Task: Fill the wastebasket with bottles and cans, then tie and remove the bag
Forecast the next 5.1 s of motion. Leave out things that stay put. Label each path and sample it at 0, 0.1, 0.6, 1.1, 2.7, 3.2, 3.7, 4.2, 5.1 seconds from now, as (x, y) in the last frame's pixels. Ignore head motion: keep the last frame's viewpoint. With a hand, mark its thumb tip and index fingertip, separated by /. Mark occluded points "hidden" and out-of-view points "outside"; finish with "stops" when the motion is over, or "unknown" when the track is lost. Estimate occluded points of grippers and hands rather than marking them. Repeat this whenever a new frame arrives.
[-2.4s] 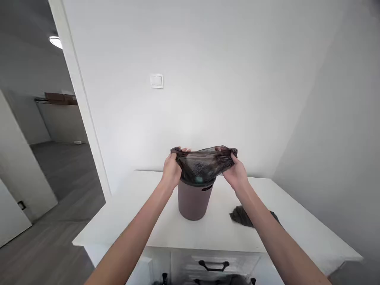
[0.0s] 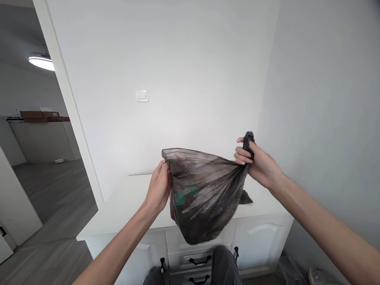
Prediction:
filled black trash bag: (205, 196) (197, 191) (199, 219) (183, 202) (162, 198) (156, 209) (156, 220) (158, 210) (161, 212)
left hand: (172, 160)/(175, 168) (173, 160)/(177, 165) (163, 180)/(157, 184) (156, 168)/(151, 175) (151, 181)/(156, 185) (146, 180)/(147, 192) (158, 198)/(161, 199) (156, 188)/(158, 199) (158, 183)/(162, 195)
right hand: (242, 138)/(241, 141) (236, 143)/(233, 148) (224, 161)/(218, 166) (198, 172)/(190, 174) (173, 165)/(173, 172) (162, 172)/(163, 178) (151, 184)/(150, 193) unknown

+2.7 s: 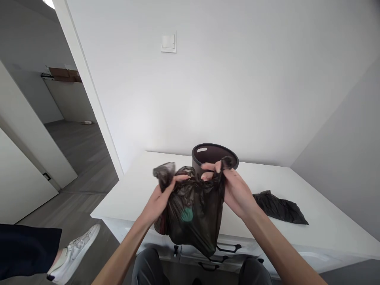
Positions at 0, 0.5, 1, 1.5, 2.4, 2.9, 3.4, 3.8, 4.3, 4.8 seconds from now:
filled black trash bag: (192, 210) (181, 236) (181, 250) (185, 244) (190, 244) (179, 245) (193, 256) (199, 275) (271, 187) (253, 174)
left hand: (176, 179)/(182, 184) (170, 179)/(169, 196) (183, 202)/(187, 204) (186, 197)/(186, 212) (190, 189)/(193, 207) (170, 185)/(176, 194) (203, 203)/(205, 222) (181, 220)/(195, 222) (176, 200)/(177, 203) (175, 198)/(176, 205)
right hand: (220, 162)/(217, 174) (195, 167)/(195, 177) (176, 185)/(173, 193) unknown

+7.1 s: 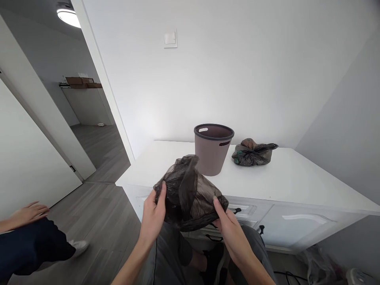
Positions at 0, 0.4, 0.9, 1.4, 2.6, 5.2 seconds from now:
empty black trash bag: (189, 196) (191, 183) (195, 194) (197, 189) (195, 193) (206, 129)
left hand: (167, 185)/(172, 187) (153, 177)/(157, 176) (150, 172)/(151, 180) (174, 148)/(180, 132) (150, 195)/(158, 187) (197, 129)/(205, 124)

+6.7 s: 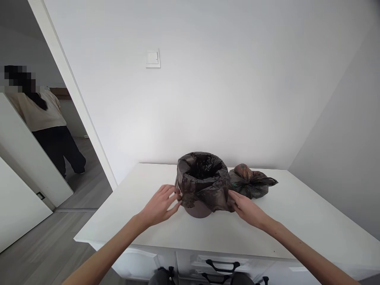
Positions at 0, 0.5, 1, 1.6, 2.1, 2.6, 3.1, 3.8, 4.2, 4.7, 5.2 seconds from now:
filled black trash bag: (249, 182) (249, 182) (249, 182) (249, 182) (249, 182) (249, 182) (249, 182) (249, 182) (249, 182) (242, 187) (229, 201)
mauve plastic wastebasket: (201, 194) (198, 200) (276, 233) (303, 216) stops
empty black trash bag: (203, 182) (203, 187) (288, 219) (324, 213) stops
left hand: (180, 204)/(182, 202) (156, 224)/(160, 209) (157, 225)/(160, 212) (159, 224)/(161, 210) (163, 218)/(164, 203) (165, 215)/(165, 200) stops
right hand: (231, 202)/(223, 193) (208, 194)/(205, 193) (313, 241)/(308, 226) (236, 237)/(230, 222) (228, 216)/(229, 204) (229, 215)/(230, 203) (230, 215)/(230, 203) (231, 214)/(230, 203) (239, 211)/(238, 200) (242, 192)/(243, 184) (219, 211)/(219, 202)

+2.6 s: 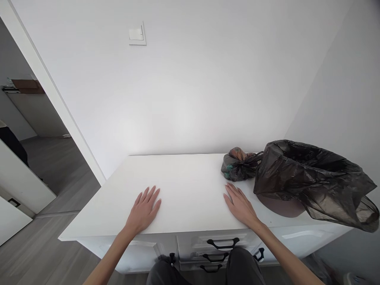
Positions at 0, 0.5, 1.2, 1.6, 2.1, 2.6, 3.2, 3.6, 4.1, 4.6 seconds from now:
filled black trash bag: (238, 165) (238, 165) (238, 165) (238, 165) (237, 165) (226, 174) (222, 174) (212, 175) (201, 179) (194, 188)
right hand: (226, 195)/(225, 185) (226, 195)/(225, 185) (227, 195)/(225, 185) (235, 190)/(233, 181) (236, 173)/(236, 166) (216, 192)/(215, 185) (212, 192)/(210, 182) (202, 195)/(205, 194) (198, 202)/(205, 210) (226, 211)/(221, 211)

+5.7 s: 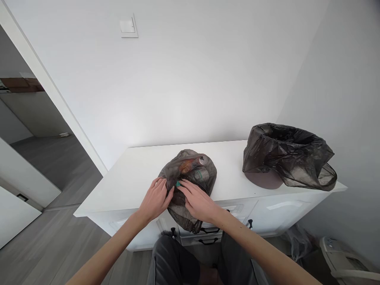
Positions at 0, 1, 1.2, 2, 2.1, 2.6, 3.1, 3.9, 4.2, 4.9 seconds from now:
clear bottle with teal cap: (180, 185) (188, 179) (182, 180) (113, 171) (115, 168) (121, 160) stops
left hand: (174, 190)/(175, 187) (177, 190)/(168, 181) (174, 184)/(161, 175) (120, 166)/(108, 162) (122, 163)/(111, 161) (128, 154)/(115, 150) (139, 181)/(136, 172) (163, 177)/(164, 178) (161, 174)/(159, 176) (121, 161)/(119, 162)
right hand: (187, 199)/(176, 187) (194, 186)/(189, 171) (185, 191)/(183, 172) (183, 197)/(177, 187) (181, 196)/(177, 185) (182, 194)/(177, 184) (182, 195)/(180, 180) (184, 190)/(183, 173) stops

